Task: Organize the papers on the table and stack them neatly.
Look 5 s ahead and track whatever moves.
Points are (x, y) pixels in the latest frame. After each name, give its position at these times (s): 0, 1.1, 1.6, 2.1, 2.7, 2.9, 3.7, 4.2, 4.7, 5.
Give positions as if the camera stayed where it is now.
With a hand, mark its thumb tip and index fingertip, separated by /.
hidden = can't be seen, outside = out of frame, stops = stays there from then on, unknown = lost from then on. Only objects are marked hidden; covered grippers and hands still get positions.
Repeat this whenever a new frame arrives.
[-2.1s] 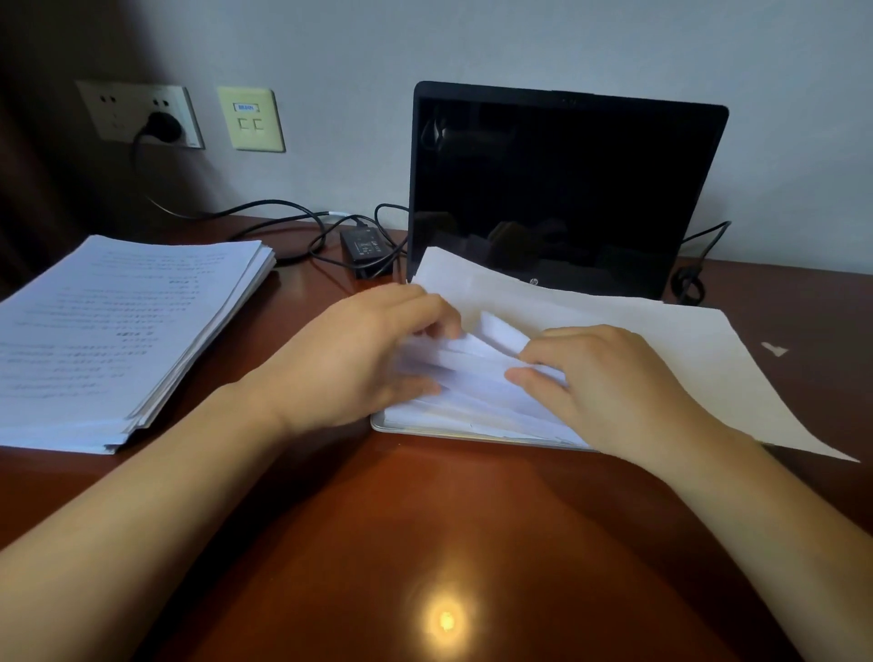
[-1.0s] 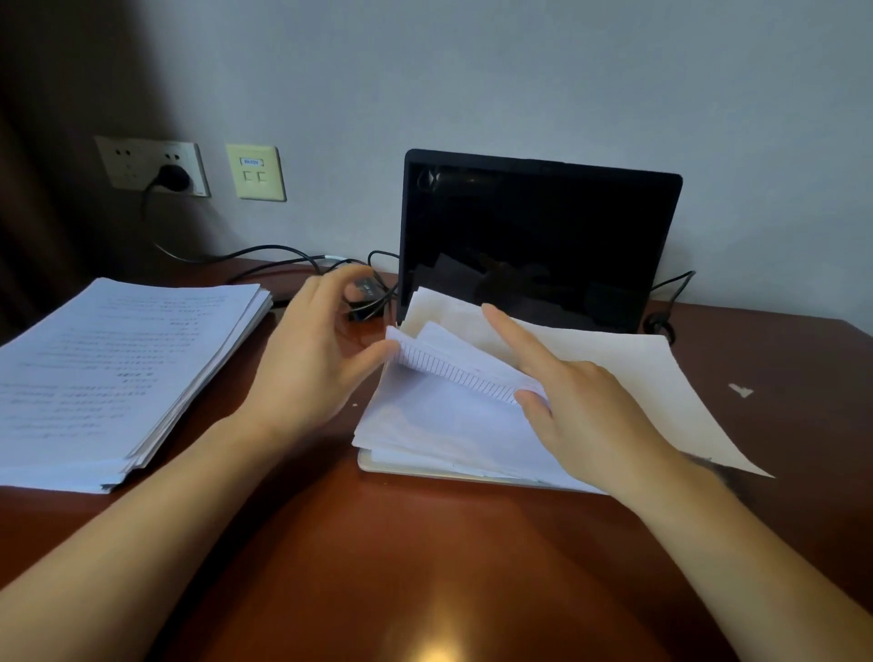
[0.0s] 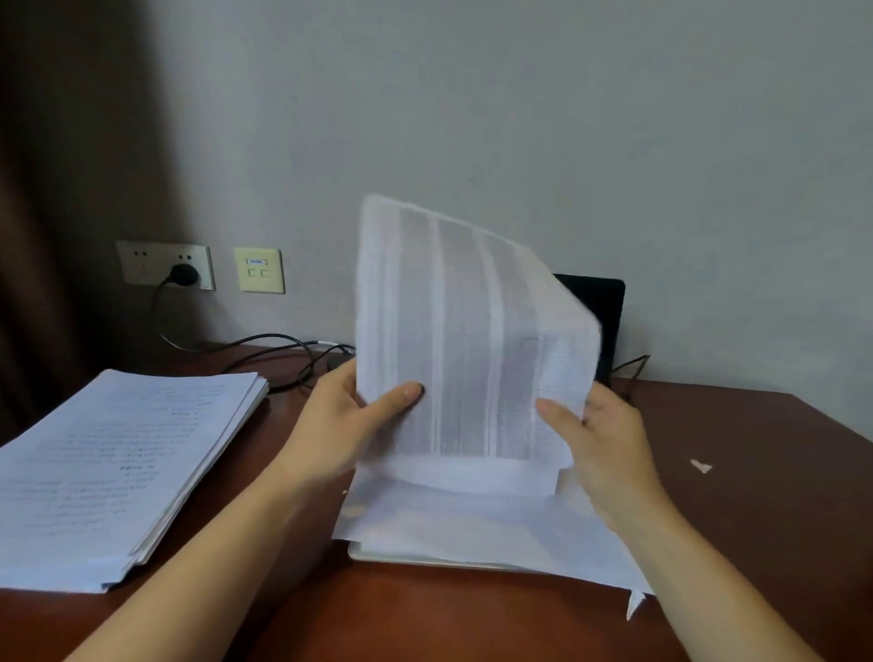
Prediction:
sheets printed with tables: (471, 348) (473, 330) (475, 356) (483, 362) (282, 423) (208, 448) (103, 460) stops
text sheets with folded corner: hidden hidden hidden hidden hidden hidden (486, 487) (486, 487) (507, 462) (508, 466)
left hand: (411, 391)/(411, 368) (409, 389)/(394, 331) (399, 385)/(362, 327) (382, 385)/(387, 350) (133, 401)/(144, 382) (5, 436)/(41, 417) (249, 435)/(269, 416) (406, 505)/(416, 450) (396, 487)/(400, 493) (393, 478)/(400, 466)
right hand: (541, 403)/(537, 379) (534, 410)/(554, 358) (528, 405)/(565, 352) (542, 403)/(545, 366) (301, 438)/(287, 425) (230, 457)/(213, 452) (340, 459)/(344, 469) (436, 562)/(423, 509) (456, 507)/(459, 494) (433, 546)/(422, 511)

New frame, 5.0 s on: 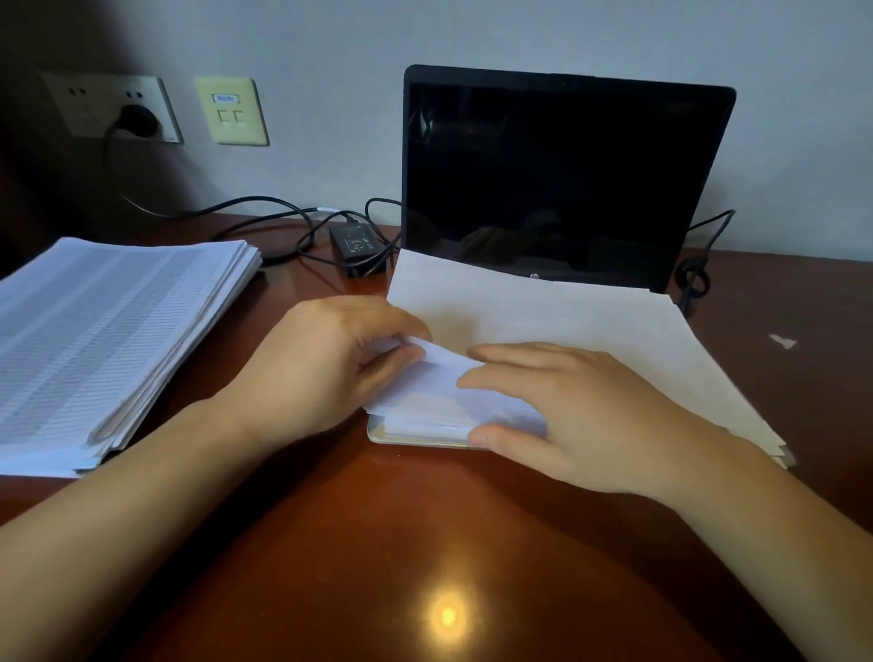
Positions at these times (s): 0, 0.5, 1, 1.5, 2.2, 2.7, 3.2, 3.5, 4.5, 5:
text sheets with folded corner: (566, 334) (563, 342) (570, 335) (570, 329) (570, 330) (565, 328) (564, 333) (580, 334) (569, 198) (516, 203)
left hand: (418, 350)/(425, 338) (440, 410)/(445, 398) (434, 390)/(428, 388) (419, 401)/(419, 375) (421, 396)/(414, 399) (422, 400)/(459, 322) (425, 366)/(427, 368) (422, 324)/(409, 326) (470, 261)/(472, 233) (449, 256)/(417, 223)
right hand: (472, 428)/(454, 388) (491, 407)/(521, 439) (494, 393)/(484, 415) (501, 378)/(509, 394) (496, 384)/(507, 386) (499, 370)/(531, 389) (482, 398)/(516, 407) (496, 398)/(483, 276) (652, 232)/(662, 193) (609, 267)/(624, 223)

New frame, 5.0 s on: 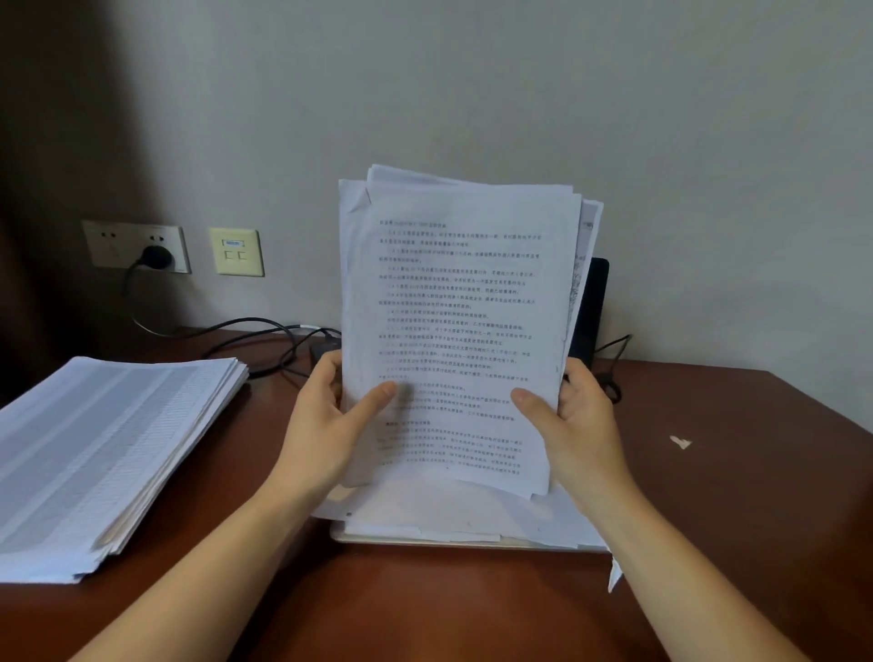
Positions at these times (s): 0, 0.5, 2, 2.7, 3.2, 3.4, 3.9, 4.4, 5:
text sheets with folded corner: (461, 332) (458, 332) (262, 405) (152, 444) (86, 444) stops
bunch of forms and hole-punched sheets: (457, 516) (457, 516) (457, 516) (457, 516) (457, 516) (457, 516) (448, 473) (452, 478) (453, 469)
left hand: (397, 389)/(377, 361) (408, 386)/(357, 322) (99, 409)/(126, 412) outside (265, 441)/(282, 433) (387, 500)/(403, 448) (400, 528)/(421, 484) (387, 507)/(414, 440) (385, 493)/(382, 495)
right hand: (516, 394)/(524, 363) (506, 398)/(536, 339) (305, 419)/(285, 410) (168, 447)/(171, 431) (333, 440)/(327, 453) (413, 491)/(417, 477) (434, 530)/(421, 492) (463, 466)/(469, 479) (486, 476)/(455, 485)

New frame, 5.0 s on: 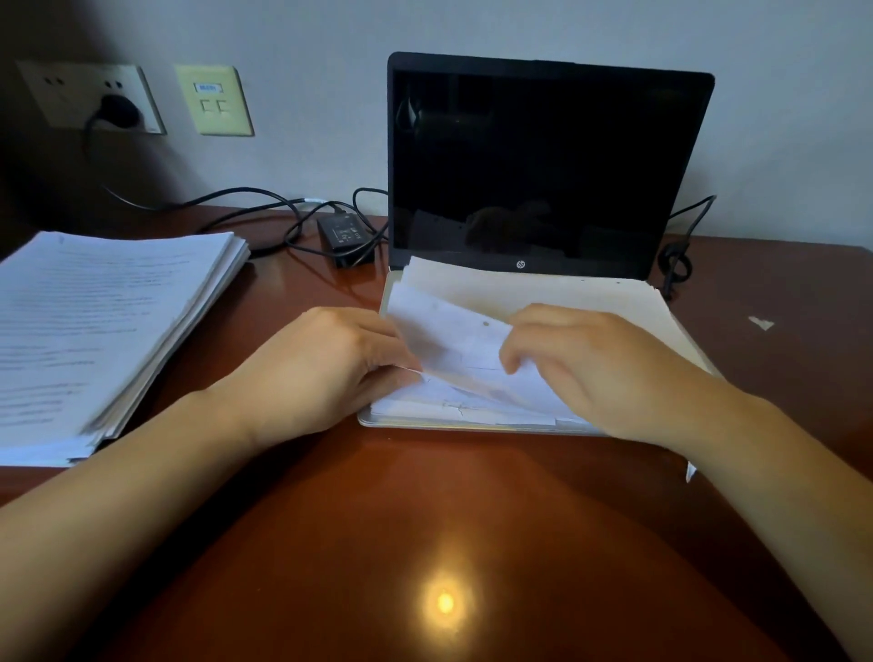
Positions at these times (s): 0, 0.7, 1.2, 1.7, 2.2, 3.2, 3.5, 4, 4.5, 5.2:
bunch of forms and hole-punched sheets: (532, 328) (539, 326) (532, 324) (534, 330) (532, 330) (521, 333) (521, 332) (509, 302) (538, 318) (605, 216)
torn text sheet with corner logo: hidden hidden hidden hidden hidden hidden hidden (488, 377) (465, 369) (399, 262)
left hand: (420, 373)/(415, 376) (421, 373)/(444, 327) (410, 340)/(412, 341) (433, 411)/(427, 377) (416, 366)/(432, 356) (405, 332)/(393, 353) (417, 337)/(391, 324) (434, 385)/(428, 387) (414, 369)/(419, 358) (257, 244)/(257, 287)
right hand: (542, 354)/(505, 364) (535, 315)/(533, 327) (494, 373)/(494, 362) (523, 345)/(558, 360) (515, 352)/(557, 373) (502, 350)/(551, 379) (517, 350)/(569, 366) (541, 325)/(541, 341) (517, 366)/(550, 373) (646, 236)/(659, 295)

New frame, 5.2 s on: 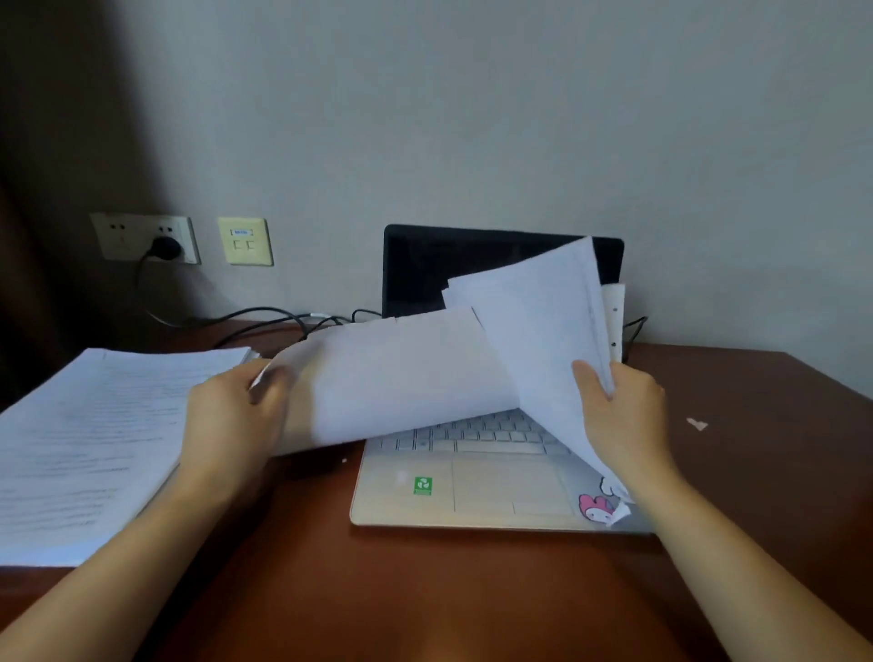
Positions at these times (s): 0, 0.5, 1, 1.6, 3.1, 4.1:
bunch of forms and hole-punched sheets: (552, 341) (568, 328) (595, 324) (529, 286) (476, 311) (120, 449)
torn text sheet with corner logo: (389, 382) (390, 307) (486, 378) (518, 287) (469, 311) (116, 446)
left hand: (278, 372)/(275, 406) (291, 339)/(307, 296) (506, 493)/(549, 453) (436, 271)/(414, 245) (401, 269)/(405, 262) (42, 419)/(28, 421)
right hand: (579, 363)/(594, 408) (581, 358)/(564, 356) (553, 355)/(514, 353) (570, 265)/(547, 241) (522, 295)/(519, 256) (169, 421)/(218, 437)

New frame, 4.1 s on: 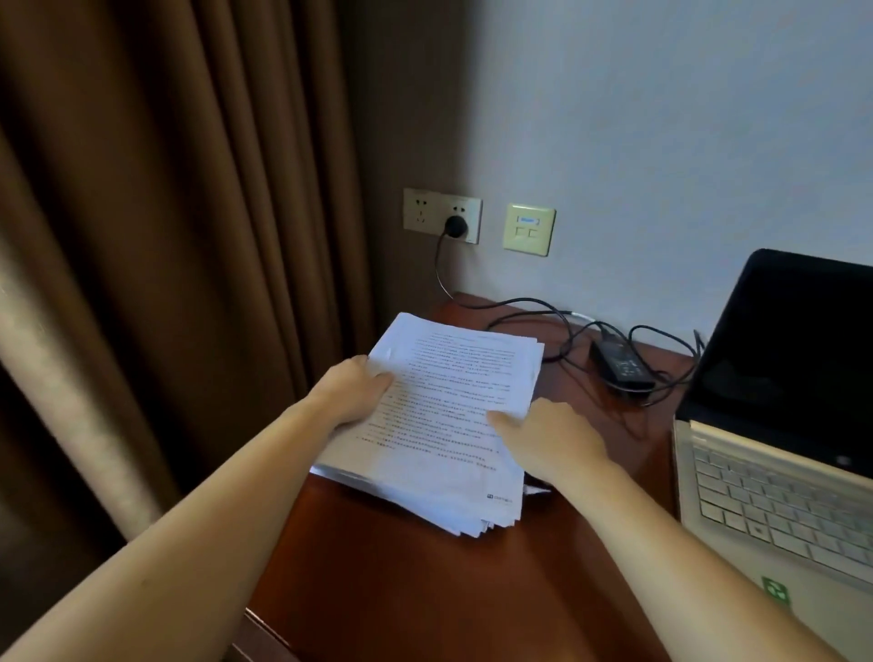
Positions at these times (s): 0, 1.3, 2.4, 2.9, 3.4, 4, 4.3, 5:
thick stack of printed papers: (430, 430) (487, 451) (569, 362) (595, 379) (588, 383) (553, 364) (542, 323) (552, 345)
torn text sheet with corner logo: (436, 412) (491, 446) (565, 360) (585, 375) (579, 379) (551, 372) (544, 328) (554, 348)
left hand: (389, 373)/(371, 367) (453, 418)/(450, 383) (492, 253)/(475, 232) (464, 117)/(439, 240) (425, 162)/(493, 158) (498, 388)/(482, 351) (484, 345)/(477, 327) (500, 374)/(488, 353)
right hand: (491, 411)/(520, 434) (554, 450)/(585, 456) (641, 310)/(656, 267) (805, 157)/(724, 245) (786, 200)/(795, 255) (592, 411)/(599, 368) (578, 364)/(585, 350) (575, 395)/(583, 363)

